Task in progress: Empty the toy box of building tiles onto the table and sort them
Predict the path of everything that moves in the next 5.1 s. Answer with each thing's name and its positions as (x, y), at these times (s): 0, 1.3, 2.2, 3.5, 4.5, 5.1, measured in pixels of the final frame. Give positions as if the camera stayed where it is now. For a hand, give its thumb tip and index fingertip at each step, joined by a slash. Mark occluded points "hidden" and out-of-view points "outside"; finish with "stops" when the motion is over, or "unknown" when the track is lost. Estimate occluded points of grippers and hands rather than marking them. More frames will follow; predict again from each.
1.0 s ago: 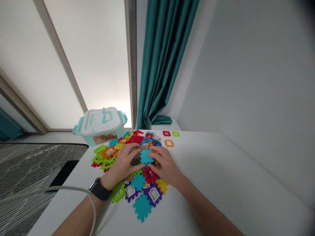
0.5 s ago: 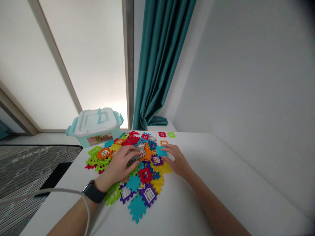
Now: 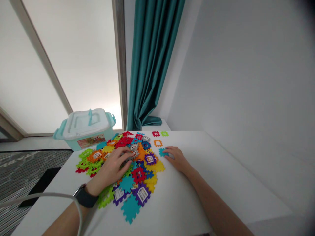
yellow square building tile: (158, 167) (158, 167) (157, 167) (160, 166) (136, 159) (135, 157)
left hand: (130, 162)/(134, 158) (129, 161)/(134, 159) (131, 163)/(137, 160) (137, 172)/(141, 169) (133, 168)/(133, 154) (131, 165)/(131, 152)
right hand: (165, 156)/(162, 154) (166, 155)/(162, 149) (152, 172)/(147, 162) (160, 172)/(157, 163) (138, 166)/(133, 159) (139, 164)/(139, 150)

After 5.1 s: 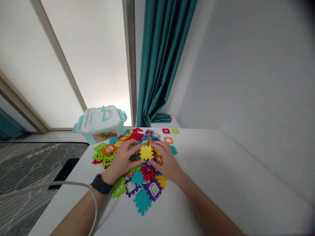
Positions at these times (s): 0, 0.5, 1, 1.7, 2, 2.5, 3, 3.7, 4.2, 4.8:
yellow square building tile: (146, 153) (148, 154) (148, 155) (149, 155) (149, 154) (148, 156) (150, 155) (147, 153) (149, 158) (147, 159)
left hand: (143, 160)/(142, 147) (144, 162)/(144, 149) (145, 162)/(144, 150) (143, 161)/(145, 149) (143, 158)/(143, 153) (140, 155)/(144, 151) (145, 163)/(145, 151) (144, 160)/(144, 150) (143, 153)/(143, 157) (142, 152)/(141, 158)
right hand: (151, 160)/(150, 146) (150, 162)/(149, 147) (151, 163)/(149, 147) (153, 162)/(152, 151) (151, 162)/(153, 151) (151, 163)/(152, 151) (151, 163)/(152, 149) (151, 161)/(149, 147) (153, 154)/(150, 156) (152, 154)/(151, 157)

